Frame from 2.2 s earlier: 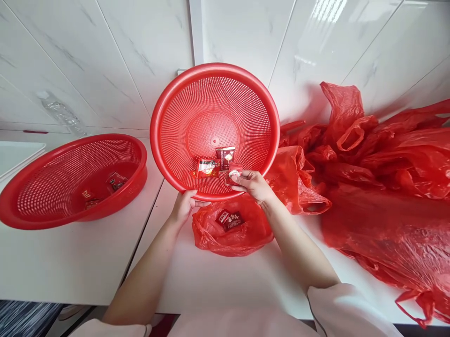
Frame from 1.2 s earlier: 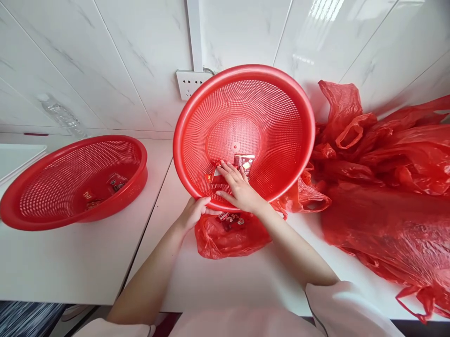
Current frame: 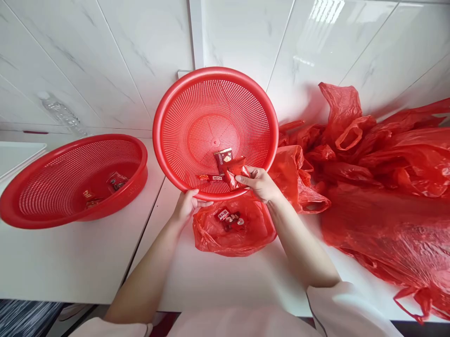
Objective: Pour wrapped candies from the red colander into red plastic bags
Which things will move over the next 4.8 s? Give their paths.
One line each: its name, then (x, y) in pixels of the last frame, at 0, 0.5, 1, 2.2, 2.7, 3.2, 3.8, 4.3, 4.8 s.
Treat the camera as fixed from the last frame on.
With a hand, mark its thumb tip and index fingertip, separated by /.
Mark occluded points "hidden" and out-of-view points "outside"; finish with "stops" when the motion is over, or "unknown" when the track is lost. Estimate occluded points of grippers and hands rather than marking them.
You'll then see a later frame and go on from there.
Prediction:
red plastic colander: (215, 134) (230, 136) (230, 136) (232, 140) (229, 135) (217, 134) (247, 143) (240, 143) (246, 146)
red and white snack packet: (234, 172) (228, 222) (228, 222) (228, 222) (228, 222) hidden hidden hidden hidden
red candy with white label: (217, 178) (223, 180) (231, 174) (234, 240) stops
small red and gold candy: (203, 177) (203, 177) hidden (220, 180) (228, 182) (213, 232) stops
maroon and cream snack packet: (224, 158) (224, 158) (224, 158) (224, 158) (224, 158) (224, 158) (236, 175) (225, 181) (224, 181)
left hand: (201, 189)/(207, 185) (205, 192)/(211, 185) (204, 192)/(210, 185) (206, 193)/(211, 187) (203, 191)/(209, 186) (200, 188)/(209, 187) (212, 196)/(219, 191) (210, 194)/(215, 189) (213, 196)/(217, 190)
right hand: (237, 179)/(232, 173) (228, 184)/(220, 177) (235, 177)/(230, 168) (229, 186)/(222, 182) (229, 185)/(225, 180) (229, 208)/(220, 208) (236, 181)/(244, 171) (231, 179)/(227, 185) (231, 170)/(226, 184)

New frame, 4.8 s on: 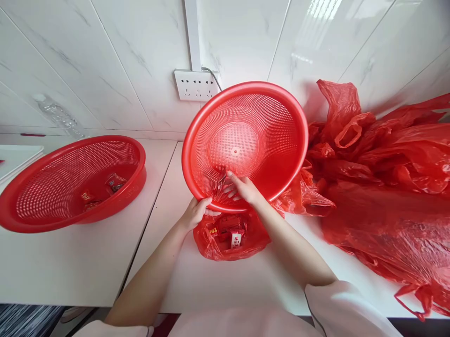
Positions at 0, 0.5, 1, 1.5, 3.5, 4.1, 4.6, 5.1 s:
red plastic colander: (245, 146) (256, 149) (226, 135) (207, 133) (41, 230) (42, 226) (38, 210) (38, 210)
red plastic colander: (74, 183) (74, 183) (74, 183) (74, 183) hidden hidden (184, 153) (184, 153)
red plastic bag: (231, 237) (231, 237) (231, 237) (231, 237) (231, 237) (231, 237) (231, 237) (242, 235)
maroon and cream snack packet: (224, 182) (219, 188) (232, 183) (232, 215) hidden (230, 217) stops
left hand: (212, 196)/(216, 191) (216, 199)/(222, 192) (203, 191)/(208, 185) (195, 186)/(204, 182) unknown
right hand: (230, 170)/(225, 184) (216, 196)/(216, 179) (229, 181)/(229, 175) (233, 207)/(227, 206) (205, 224)/(202, 210) (112, 239)/(117, 218) (262, 203)/(258, 190) (283, 198)/(282, 200)

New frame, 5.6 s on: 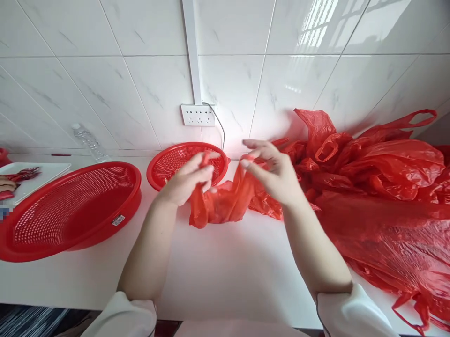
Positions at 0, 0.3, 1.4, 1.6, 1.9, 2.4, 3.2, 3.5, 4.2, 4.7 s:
red plastic bag: (221, 201) (218, 202) (224, 206) (223, 206) (231, 205) (230, 212) outside outside outside outside
red plastic bag: hidden hidden hidden hidden hidden hidden hidden hidden (305, 158) (268, 169)
left hand: (218, 171)/(221, 161) (230, 167)/(226, 181) (220, 179)/(222, 182) (217, 183)/(213, 188) (205, 193)/(197, 202) (186, 194)/(188, 195) (196, 199)/(195, 199) (198, 200)/(197, 200) (201, 206)/(201, 207) (221, 215)/(208, 187)
right hand: (245, 160)/(244, 161) (228, 171)/(218, 168) (235, 177)/(225, 174) (242, 175)/(233, 170) (262, 180)/(253, 181) (238, 203)/(240, 187) outside outside (317, 150)/(313, 152) (298, 159)/(296, 162)

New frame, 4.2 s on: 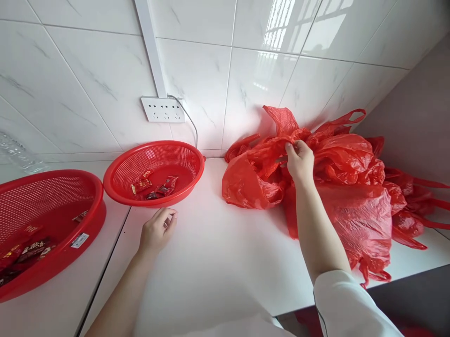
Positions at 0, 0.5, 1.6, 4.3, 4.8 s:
red plastic bag: (274, 156) (241, 171) hidden (209, 235) (207, 239)
left hand: (174, 217)/(175, 218) (197, 225)/(179, 196) unknown
right hand: (284, 148)/(281, 150) (269, 160)/(267, 162) (227, 199)/(219, 193) unknown

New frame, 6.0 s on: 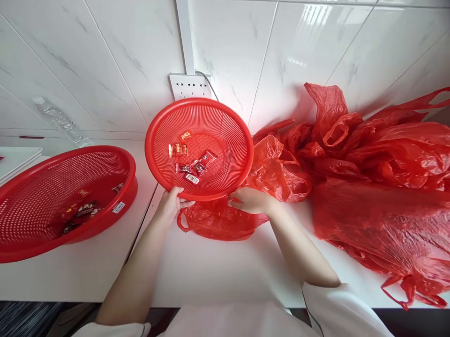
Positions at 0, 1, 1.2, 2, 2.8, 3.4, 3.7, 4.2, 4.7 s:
red plastic colander: (199, 149) (206, 138) (201, 136) (220, 141) (200, 133) (225, 137) (215, 138) (208, 132) (206, 138)
dark brown wrapped candy: (186, 169) (225, 184) (225, 183) (217, 214) stops
red candy with white label: (192, 179) hidden hidden (221, 181) (234, 196) (237, 213) stops
small red and gold candy: (186, 136) hidden hidden hidden hidden hidden (221, 182) (228, 177) (226, 212)
left hand: (185, 188)/(186, 183) (193, 191)/(194, 187) (191, 189)/(191, 183) (199, 194)/(200, 190) (191, 188)/(191, 179) (200, 195)/(203, 192) (197, 192)/(198, 188) stops
right hand: (231, 205)/(226, 206) (225, 183)/(219, 178) (227, 184)/(222, 178) (220, 190)/(214, 177) (241, 191)/(235, 190) (225, 194)/(219, 182) (225, 187)/(222, 186) (232, 186)/(230, 182) (230, 186)/(227, 188)

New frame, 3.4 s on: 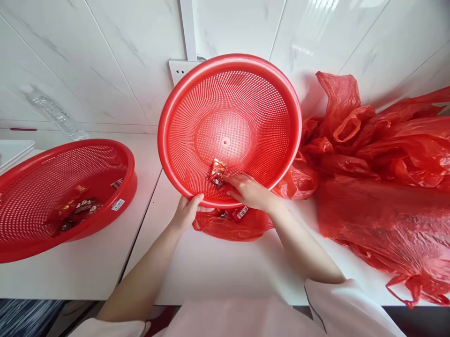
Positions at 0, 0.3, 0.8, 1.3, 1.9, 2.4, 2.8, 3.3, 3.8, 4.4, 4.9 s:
red plastic colander: (229, 131) (218, 132) (211, 126) (209, 131) (211, 132) (186, 130) (238, 128) (216, 131) (197, 124) (246, 138) (212, 145)
small red and gold candy: hidden (225, 180) (234, 175) (231, 211) (231, 211) (231, 211) hidden hidden hidden hidden hidden
red candy packet: (226, 177) (226, 177) (226, 177) (226, 177) (226, 177) (226, 177) (230, 177) (234, 193) (238, 193) hidden hidden
shiny gold and red candy packet: (217, 170) (217, 170) (217, 170) (217, 170) (217, 170) (217, 170) (217, 170) (217, 170) (217, 170) (227, 181) (231, 193)
left hand: (203, 193)/(205, 189) (200, 190)/(200, 185) (197, 188)/(197, 183) (199, 189)/(199, 185) (200, 189)/(197, 185) (190, 184)/(188, 175) (211, 197)/(213, 193) (200, 189)/(199, 185) (192, 185)/(191, 177) (211, 197)/(211, 189) (189, 188)/(194, 185)
right hand: (229, 191)/(222, 179) (230, 184)/(226, 183) (238, 184)/(235, 179) (236, 184)/(231, 185) (228, 188)/(220, 180) (229, 196)/(220, 193) (228, 183)/(226, 168) (237, 200)/(223, 187) (241, 197)/(230, 193) (223, 193)/(219, 179) (236, 196)/(224, 188)

